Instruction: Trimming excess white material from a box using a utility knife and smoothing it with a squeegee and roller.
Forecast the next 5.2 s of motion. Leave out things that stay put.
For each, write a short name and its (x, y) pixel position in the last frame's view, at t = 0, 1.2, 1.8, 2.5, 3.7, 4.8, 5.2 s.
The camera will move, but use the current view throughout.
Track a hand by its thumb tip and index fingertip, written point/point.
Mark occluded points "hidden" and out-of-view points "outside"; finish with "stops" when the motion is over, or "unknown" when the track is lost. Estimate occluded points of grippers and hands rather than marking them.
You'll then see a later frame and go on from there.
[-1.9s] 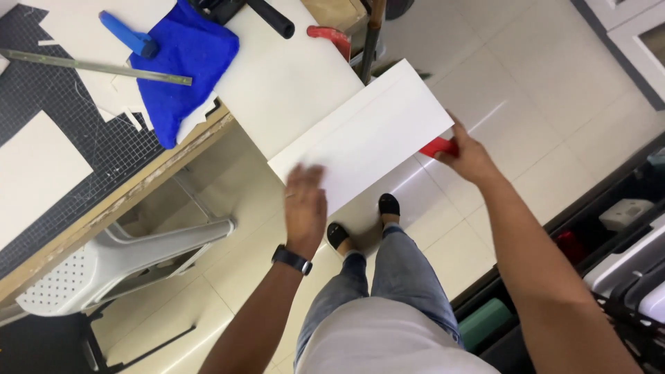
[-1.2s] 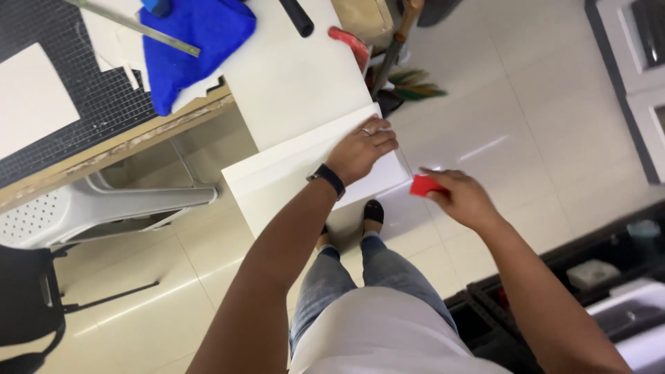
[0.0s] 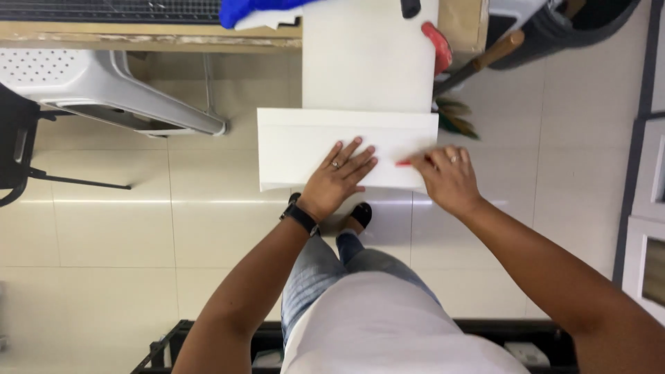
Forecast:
white-covered cardboard box: (347, 149) (347, 144) (344, 146) (347, 147) (368, 149) (381, 154) (372, 153)
red plastic squeegee: (408, 163) (375, 144) (334, 118) (422, 135) (364, 132) (322, 133) (318, 153)
left hand: (370, 190)/(379, 159) (353, 187)/(347, 156) (341, 186)/(333, 164) (342, 184)/(335, 164) (308, 179)/(291, 138) (292, 161)/(304, 140) (284, 160)/(296, 134)
right hand: (416, 167)/(412, 160) (386, 149)/(380, 144) (343, 120)/(337, 113) (420, 146)/(435, 121) (363, 148)/(371, 141) (326, 152)/(327, 124) (327, 160)/(321, 149)

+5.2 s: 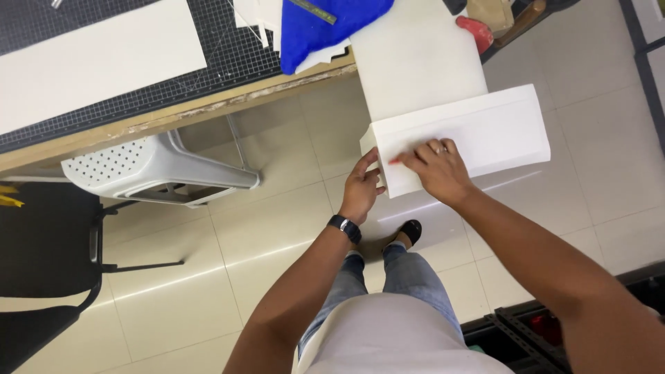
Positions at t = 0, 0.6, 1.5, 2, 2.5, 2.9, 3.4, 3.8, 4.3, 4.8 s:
white-covered cardboard box: (459, 140) (459, 139) (461, 142) (464, 138) (470, 140) (469, 138) (443, 142) (417, 153) (427, 150) (427, 149)
red plastic squeegee: (398, 160) (380, 124) (480, 150) (479, 150) (423, 164) (576, 140) (519, 172) (529, 156) (494, 139) (492, 136)
left hand: (375, 173)/(378, 148) (370, 174)/(377, 151) (382, 166)/(376, 154) (386, 162)/(379, 151) (391, 162)/(385, 153) (401, 164)/(372, 148) (489, 156)/(514, 141) (501, 138)/(501, 137) (457, 180)/(455, 142) (456, 178)/(456, 142)
right hand: (409, 163)/(400, 156) (388, 126)/(382, 118) (482, 167)/(486, 161) (480, 170)/(490, 163) (436, 183)/(433, 178) (575, 146)/(602, 131) (524, 174)/(522, 143) (539, 162)/(538, 137) (519, 143)/(509, 134) (514, 137)/(503, 131)

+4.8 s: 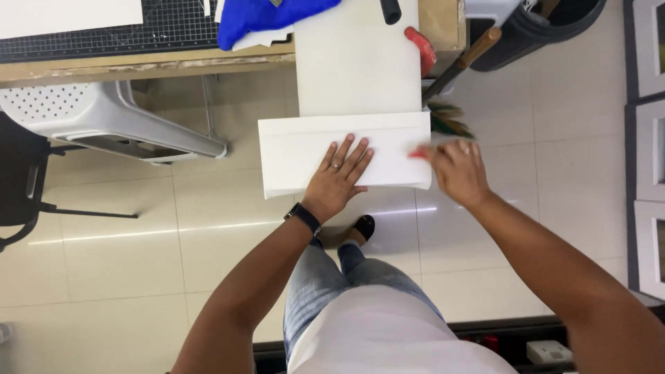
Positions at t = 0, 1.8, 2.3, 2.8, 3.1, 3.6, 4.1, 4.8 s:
white-covered cardboard box: (345, 153) (270, 249) (202, 136) outside outside outside outside outside
red plastic squeegee: (420, 154) (373, 69) stops
long white paper sheet: (68, 16) (68, 16) (68, 16) outside outside outside outside outside
left hand: (368, 188)/(373, 152) (80, 284)/(115, 269) outside outside outside outside outside outside
right hand: (431, 159)/(422, 150) (258, 267)/(252, 252) unknown

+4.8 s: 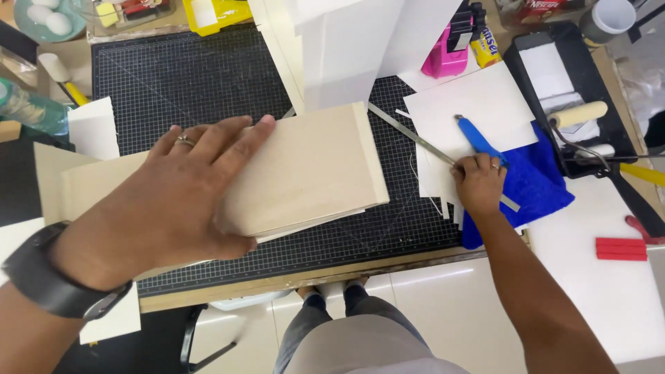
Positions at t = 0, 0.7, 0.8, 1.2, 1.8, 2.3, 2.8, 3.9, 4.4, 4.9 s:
white-covered cardboard box: (234, 182) (246, 204) (237, 218) (235, 259) (259, 273) stops
metal L-square ruler: (439, 154) (406, 235) (410, 241) (382, 188) (380, 184) (381, 190) (379, 199) (389, 195) (395, 208) (395, 207)
blue utility knife: (479, 139) (479, 139) (479, 139) (479, 139) (479, 139) (479, 139) (479, 139) (479, 139) (479, 139) (446, 183)
tall white box with flaps: (327, 50) (327, 50) (327, 50) (327, 50) (303, 30) outside (287, 39) (282, 45) stops
left hand: (256, 250)/(269, 120) (311, 274)/(339, 136) (318, 277)/(349, 139) (322, 213)/(344, 58) outside outside outside (380, 179)/(364, 126) (379, 186)/(366, 127) (381, 185)/(368, 126)
right hand: (456, 169)/(463, 167) (410, 260)/(411, 236) (412, 261)/(412, 238) (407, 268)/(409, 241) (410, 270)/(410, 241) (414, 277)/(414, 248) (410, 285)/(410, 255) (409, 277)/(406, 248) (464, 170)/(478, 148) (466, 179)/(456, 172)

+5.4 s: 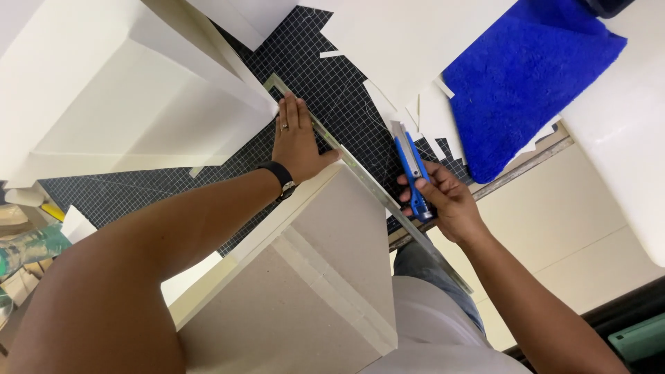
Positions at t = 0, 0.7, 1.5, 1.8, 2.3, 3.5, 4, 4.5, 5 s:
metal L-square ruler: (374, 187) (366, 182) (368, 183) (367, 181) (365, 182) (362, 180) (367, 180) (369, 179) (327, 140)
blue utility knife: (412, 171) (368, 155) (372, 157) (373, 158) (372, 162) (369, 181) (403, 216) (434, 244) (461, 246)
left hand: (343, 153)/(301, 99) (331, 172)/(305, 100) (342, 158)/(318, 125) (340, 157)/(316, 121) (338, 155)/(309, 117) (337, 154)/(310, 118) (340, 153)/(304, 106) (339, 151)/(304, 106) outside/(243, 255)
right hand: (417, 181)/(412, 163) (369, 158)/(374, 156) (371, 158)/(375, 155) (370, 159)/(374, 157) (370, 171)/(378, 163) (382, 202)/(369, 181) (419, 243)/(407, 219) (441, 268)/(440, 236) (445, 273)/(460, 262)

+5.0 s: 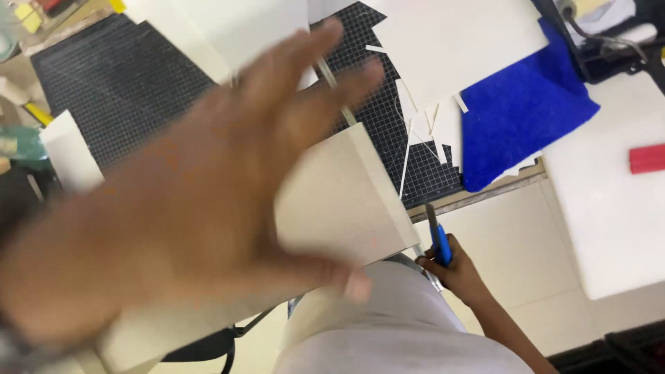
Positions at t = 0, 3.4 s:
metal L-square ruler: (348, 116) (422, 180)
blue utility knife: (439, 239) (449, 194)
right hand: (420, 259)/(435, 253) (435, 208)/(445, 194)

